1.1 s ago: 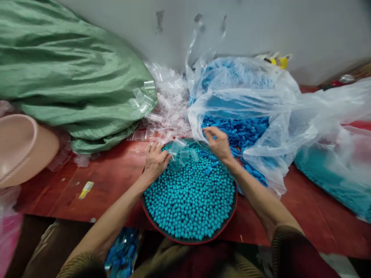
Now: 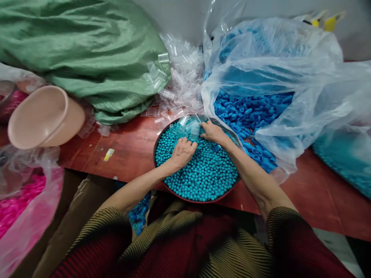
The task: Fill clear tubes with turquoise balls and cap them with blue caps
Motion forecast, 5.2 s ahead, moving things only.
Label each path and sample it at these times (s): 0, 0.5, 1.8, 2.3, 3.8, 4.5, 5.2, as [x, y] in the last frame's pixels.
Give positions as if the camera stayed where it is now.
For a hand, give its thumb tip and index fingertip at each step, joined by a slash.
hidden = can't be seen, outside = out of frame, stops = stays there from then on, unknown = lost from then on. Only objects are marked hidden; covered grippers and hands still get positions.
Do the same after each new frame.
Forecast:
clear tube: hidden [194, 148] [194, 158] [181, 162] [185, 158] [189, 154] [184, 157]
left hand: [193, 148]/[193, 150] [194, 143]/[193, 144] [200, 156]/[197, 156] [187, 169]/[182, 164] [187, 163]/[185, 152] [187, 163]/[187, 149] [185, 164]/[183, 148]
right hand: [200, 137]/[200, 129] [197, 153]/[194, 139] [194, 166]/[193, 151] [186, 156]/[179, 152] [180, 141]/[178, 138] [191, 149]/[190, 150] [183, 142]/[182, 139]

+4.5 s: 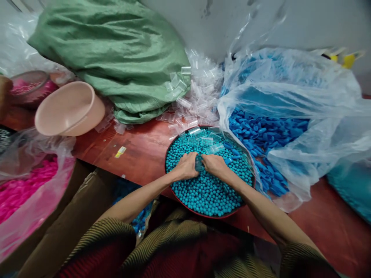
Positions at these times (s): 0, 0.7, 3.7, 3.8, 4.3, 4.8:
clear tube: [199, 162] [195, 165] [204, 158] [203, 158] [203, 153] hidden
right hand: [202, 158]/[200, 158] [195, 150]/[194, 146] [204, 146]/[203, 138] [205, 160]/[202, 153] [198, 184]/[195, 179] [219, 159]/[219, 153]

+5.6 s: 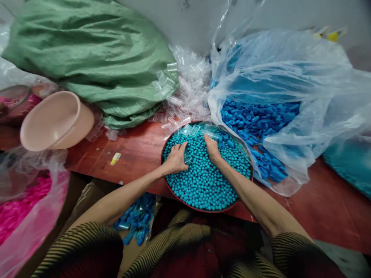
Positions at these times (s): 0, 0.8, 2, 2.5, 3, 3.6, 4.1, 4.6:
clear tube: hidden [196, 153] [196, 163] [195, 156] [195, 156] [195, 158] [197, 162] [196, 164]
blue cap: hidden hidden hidden [221, 147] [220, 150] [207, 165] [208, 165] [202, 162]
right hand: [205, 133]/[202, 141] [191, 138]/[190, 139] [200, 162]/[196, 163] [224, 150]/[222, 148] [220, 155]/[224, 156] [212, 167]/[209, 164] [212, 165]/[209, 166] [209, 166]/[203, 163]

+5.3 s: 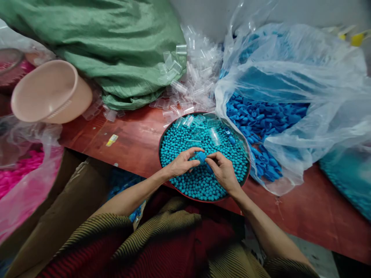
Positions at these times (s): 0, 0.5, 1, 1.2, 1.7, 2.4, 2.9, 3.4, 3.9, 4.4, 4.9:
clear tube: [196, 158] [195, 160] [191, 158] [193, 163] [197, 167] [143, 161] hidden hidden hidden hidden hidden
blue cap: [201, 157] [199, 158] [198, 160] [198, 163] [198, 162] [149, 158] hidden hidden hidden hidden hidden
blue cap: hidden hidden hidden hidden hidden hidden hidden hidden [225, 139] [205, 147] [205, 149]
left hand: [202, 163]/[204, 152] [202, 164]/[203, 156] [197, 159]/[195, 154] [200, 167]/[199, 159] [202, 167]/[203, 157] [151, 161]/[150, 153] [188, 152]/[189, 145] [194, 154]/[195, 146] [197, 154]/[197, 149] [203, 153]/[203, 149] [206, 156]/[207, 145]
right hand: [206, 159]/[203, 158] [204, 164]/[198, 161] [208, 164]/[205, 156] [209, 163]/[205, 155] [191, 176]/[198, 154] [202, 152]/[202, 149] [200, 152]/[200, 145] [201, 158]/[201, 156] [226, 137]/[227, 137] [207, 153]/[203, 145] [210, 152]/[204, 150]

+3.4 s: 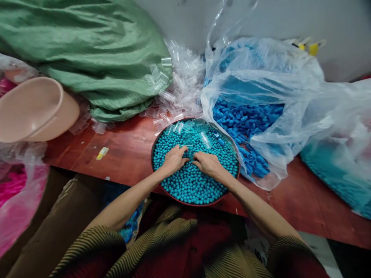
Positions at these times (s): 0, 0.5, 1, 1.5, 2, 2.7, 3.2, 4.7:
clear tube: [189, 154] [188, 152] [190, 155] [192, 157] [192, 161] [192, 161] [190, 165] [129, 150]
blue cap: hidden [215, 143] [196, 152] [196, 155] [194, 159] [193, 156] [190, 161] [133, 145]
left hand: [188, 159]/[188, 152] [190, 159]/[190, 154] [195, 158]/[195, 154] [198, 161]/[199, 150] [197, 161]/[198, 155] [198, 162]/[197, 151] [195, 163]/[193, 159] [197, 155]/[195, 152]
right hand: [194, 163]/[194, 161] [216, 140]/[217, 140] [199, 158]/[195, 150] [201, 156]/[196, 155] [202, 165]/[194, 159] [186, 176]/[192, 150] [182, 176]/[188, 155] [196, 148]/[191, 147]

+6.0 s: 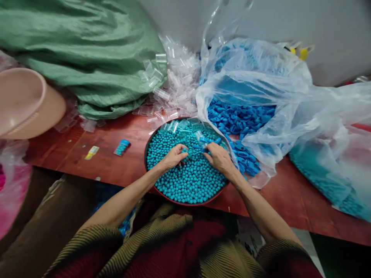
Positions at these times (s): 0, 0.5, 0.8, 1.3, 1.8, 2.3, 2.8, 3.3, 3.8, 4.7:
clear tube: [184, 151] [183, 155] [182, 155] [180, 158] [183, 160] [184, 163] [181, 161] [185, 165] [186, 164] [126, 157]
blue cap: [205, 146] [195, 151] [195, 157] [191, 156] [188, 158] [188, 161] [185, 160] [186, 160] [187, 158] [132, 150]
left hand: [190, 153]/[187, 150] [186, 158]/[185, 154] [186, 159]/[185, 154] [183, 161]/[183, 157] [187, 165]/[190, 151] [188, 165]/[191, 157] [187, 163]/[187, 157] [188, 165]/[189, 152] [191, 163]/[189, 159] [180, 148]/[180, 141]
right hand: [205, 152]/[204, 150] [202, 156]/[201, 154] [201, 155]/[197, 151] [197, 156]/[195, 155] [191, 160]/[195, 168] [191, 162]/[196, 171] [193, 158]/[191, 156] [178, 178]/[185, 150] [179, 173]/[184, 152] [204, 143]/[203, 141]

